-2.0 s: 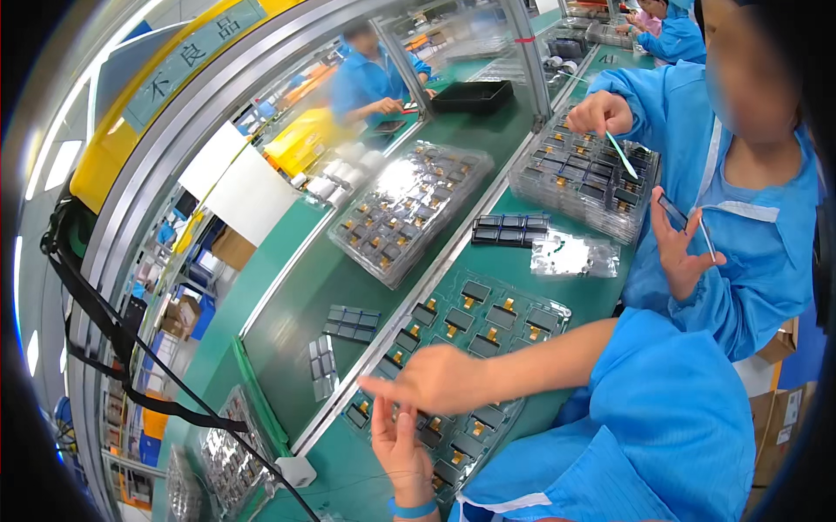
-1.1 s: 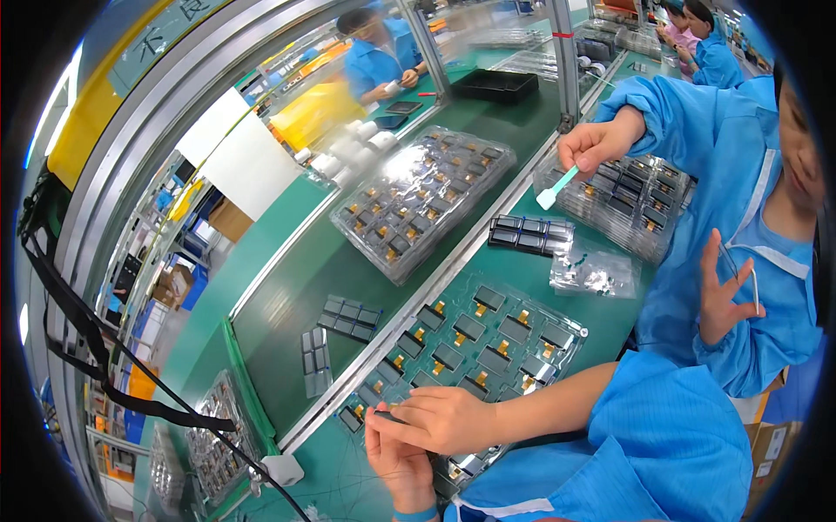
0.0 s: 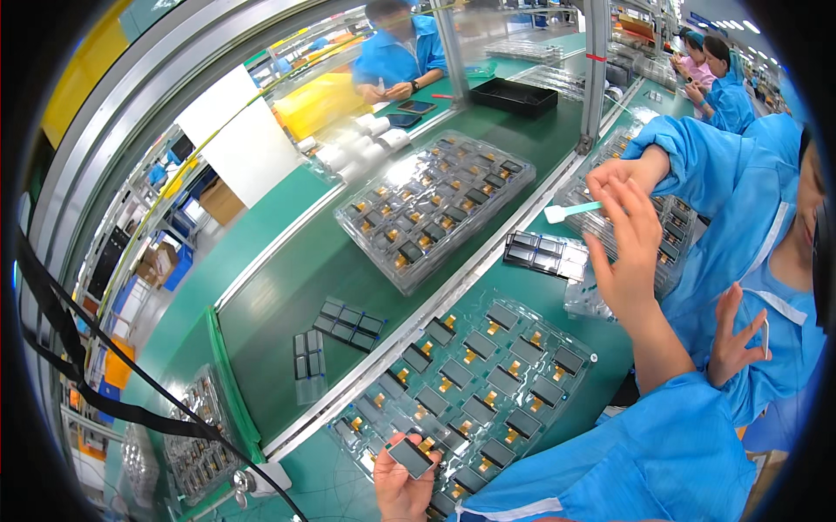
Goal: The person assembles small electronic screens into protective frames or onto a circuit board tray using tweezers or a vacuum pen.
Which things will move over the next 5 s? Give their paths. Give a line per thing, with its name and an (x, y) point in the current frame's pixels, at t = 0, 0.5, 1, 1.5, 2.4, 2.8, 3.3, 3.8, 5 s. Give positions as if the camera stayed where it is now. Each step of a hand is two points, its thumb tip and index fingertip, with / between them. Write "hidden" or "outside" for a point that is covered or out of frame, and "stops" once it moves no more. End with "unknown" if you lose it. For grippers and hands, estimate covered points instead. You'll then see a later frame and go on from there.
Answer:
small LCD screen with orange flex cable: (410, 457) (437, 459) (481, 470) (458, 508) (410, 487) (428, 473) (437, 471) (407, 467) (363, 469)
mint green cleaning swab: (573, 210) (558, 242) (347, 407) (250, 483) (246, 489) stops
left hand: (398, 469)/(394, 437) (429, 471)/(422, 435) (486, 486)/(487, 446) (446, 521)/(464, 481) (389, 500)/(393, 460) (405, 482)/(423, 447) (413, 478)/(435, 447) (394, 480)/(393, 441) (342, 476)/(342, 441)
right hand: (601, 232)/(610, 197) (571, 242)/(569, 230) (366, 418)/(367, 421) (271, 488)/(281, 490) (364, 410)/(361, 407) (424, 440)/(410, 438) (424, 458)/(428, 453) (498, 426)/(499, 427) (594, 290)/(592, 262)

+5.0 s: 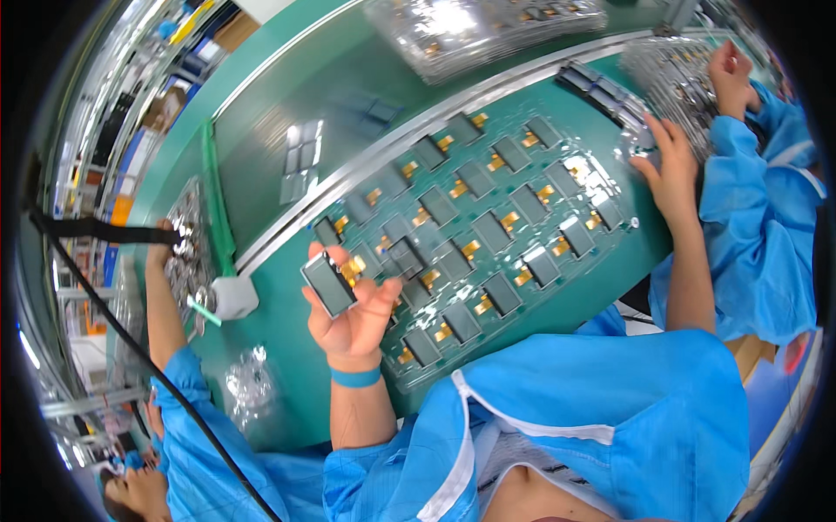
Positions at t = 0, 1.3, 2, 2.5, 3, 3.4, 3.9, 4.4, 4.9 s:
small LCD screen with orange flex cable: (329, 284) (317, 268) (355, 278) (343, 296) (383, 295) (380, 305) (370, 321) (417, 328) (407, 272)
black-framed cover glass: (406, 257) (411, 258) (429, 252) (435, 226) (441, 272) (435, 250) (419, 236) (431, 252) (451, 249)
clear plastic backing sheet: (385, 224) (386, 226) (400, 222) (401, 189) (398, 231) (401, 220) (389, 216) (390, 224) (414, 219)
left hand: (301, 292)/(310, 243) (288, 276)/(300, 233) (326, 278)/(372, 240) (322, 299)/(359, 240) (348, 307)/(406, 250) (343, 314)/(400, 235) (349, 327)/(382, 238) (415, 340)/(403, 242) (378, 285)/(413, 228)
right hand: (641, 158)/(648, 127) (436, 265)/(404, 238) (452, 251)/(420, 242) (461, 229)/(430, 214) (470, 271)/(427, 251) (441, 266)/(419, 214) (437, 256)/(429, 201) (443, 218)/(419, 226) (477, 252)/(453, 234)

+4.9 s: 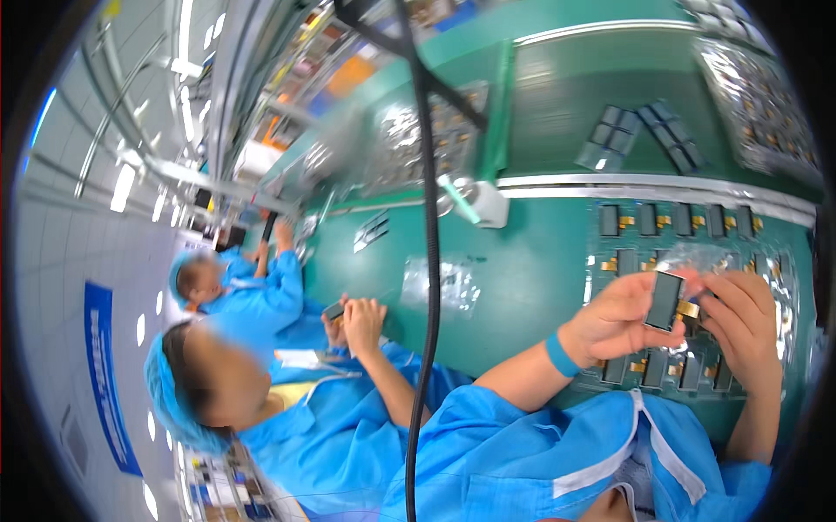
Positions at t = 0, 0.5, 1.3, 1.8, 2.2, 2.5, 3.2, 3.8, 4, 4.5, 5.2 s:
small LCD screen with orange flex cable: (665, 300) (665, 299) (664, 308) (643, 281) (636, 290) (639, 299) (638, 292) (637, 291) (646, 291) (654, 313) (672, 324)
black-framed cover glass: (702, 309) (711, 317) (699, 344) (785, 280) (782, 285) (779, 288) (782, 283) (782, 262) (778, 276) (708, 331) (684, 322)
clear plastic backing sheet: (692, 265) (706, 267) (705, 269) (660, 248) (665, 243) stops
left hand: (649, 294)/(684, 269) (651, 284)/(693, 271) (650, 292)/(692, 273) (637, 284)/(646, 238) (619, 286)/(647, 255) (621, 297)/(649, 262) (622, 292)/(645, 258) (621, 290)/(644, 255) (628, 291)/(655, 255) (635, 311)/(667, 269) (662, 322)/(682, 283)
right hand: (711, 325)/(713, 300) (713, 332)/(717, 295) (721, 338)/(731, 299) (808, 298)/(774, 236) (804, 297)/(782, 255) (801, 306)/(781, 256) (803, 303)/(782, 247) (802, 285)/(783, 238) (798, 300)/(775, 224) (695, 357)/(750, 288) (681, 347)/(709, 297)

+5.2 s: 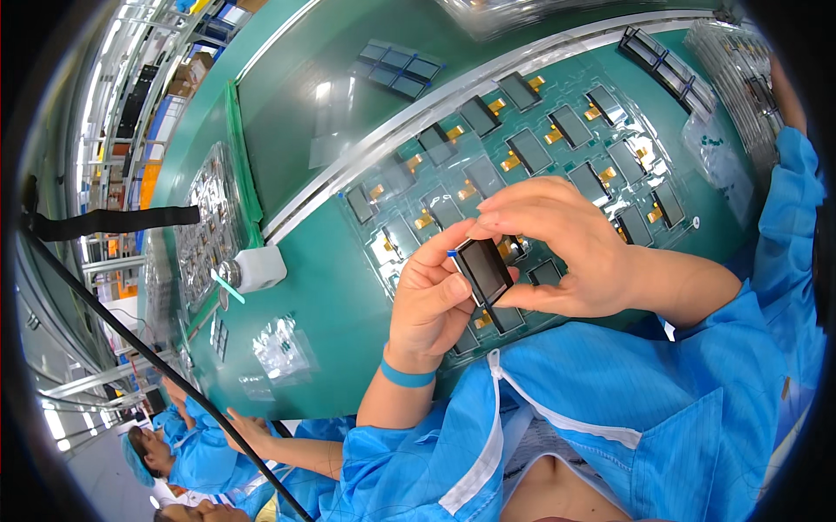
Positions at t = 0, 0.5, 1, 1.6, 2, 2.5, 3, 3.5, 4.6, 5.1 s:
small LCD screen with orange flex cable: (481, 271) (482, 269) (481, 269) (480, 268) (480, 266) (479, 264) (478, 263) (477, 270) (482, 313) (453, 305)
black-framed cover glass: (485, 269) (483, 267) (483, 268) (482, 267) (482, 265) (481, 263) (480, 262) (480, 269) (481, 314) (453, 305)
right hand: (510, 287)/(490, 228) (508, 287)/(488, 225) (507, 291)/(486, 225) (508, 289)/(486, 223) (508, 289)/(485, 221) (507, 286)/(483, 218) (508, 282)/(485, 221) (505, 292)/(486, 227) (503, 327)/(517, 321) (522, 359)/(526, 348)

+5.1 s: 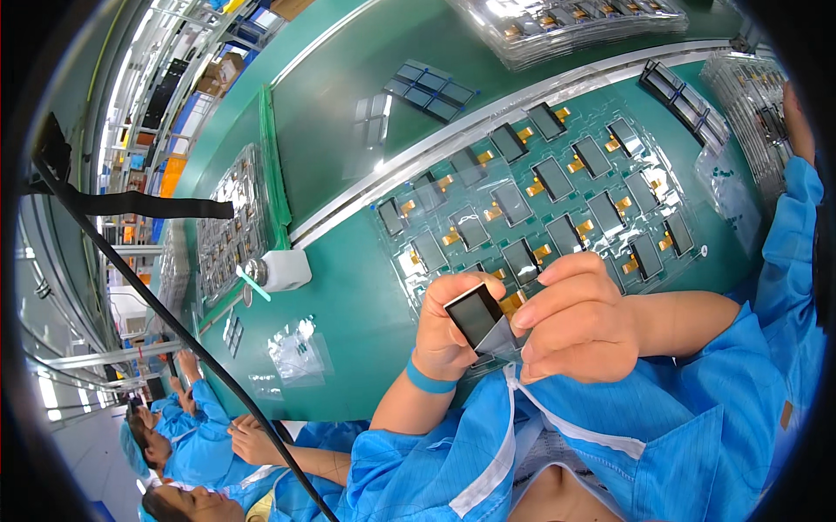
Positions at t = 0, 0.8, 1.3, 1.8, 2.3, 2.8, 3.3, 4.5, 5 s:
small LCD screen with orange flex cable: (475, 316) (466, 305) (462, 303) (458, 304) (465, 305) (494, 304) (512, 305) (514, 276) (505, 263)
black-framed cover glass: (475, 316) (466, 305) (462, 303) (458, 304) (465, 305) (494, 304) (512, 305) (514, 276) (505, 263)
left hand: (438, 350)/(465, 277) (443, 330)/(445, 260) (435, 327)/(441, 257) (426, 328)/(437, 256) (437, 326)/(443, 258) (475, 334)/(493, 266) (503, 334)/(520, 274) (505, 280)/(523, 249) (494, 272)/(513, 240)

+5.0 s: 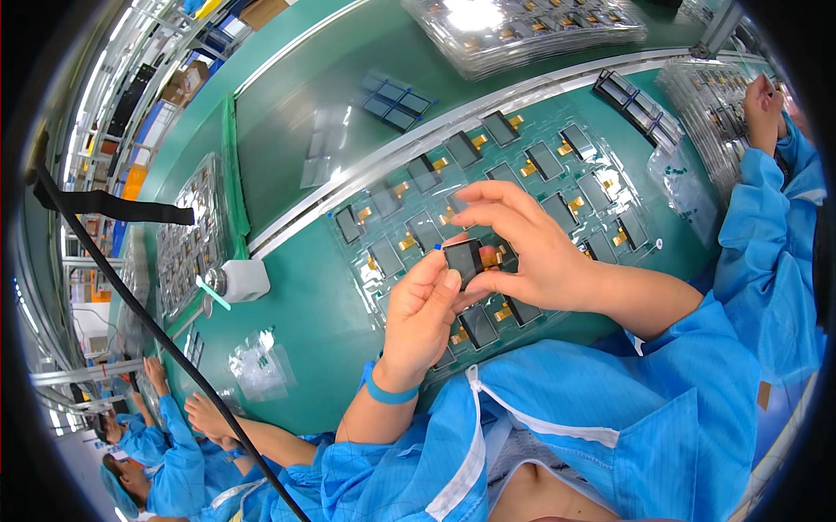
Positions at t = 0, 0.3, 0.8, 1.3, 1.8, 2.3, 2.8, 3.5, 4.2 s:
small LCD screen with orange flex cable: (464, 264) (474, 273) (473, 235) (540, 106) (532, 113) hidden hidden hidden hidden
black-framed cover glass: (464, 264) (474, 273) (473, 235) (540, 106) (532, 113) hidden hidden hidden hidden
clear plastic backing sheet: (411, 196) (411, 196) (411, 196) (411, 196) (411, 196) (411, 196) (411, 196) (599, 182) (712, 188)
left hand: (453, 273)/(471, 242) (472, 288)/(479, 245) (467, 284)/(448, 230) (515, 323)/(525, 297) (515, 323)/(526, 295) (508, 320)/(517, 298) (507, 322)/(516, 300) (512, 324)/(520, 312) (501, 311)/(511, 299)
right hand: (479, 277)/(467, 226) (482, 252)/(479, 244) (503, 253)/(498, 230) (558, 121)/(555, 111) (554, 125)/(548, 119) (538, 126)/(531, 123) (482, 181)/(476, 163) (441, 223)/(433, 185) (699, 193)/(694, 187)

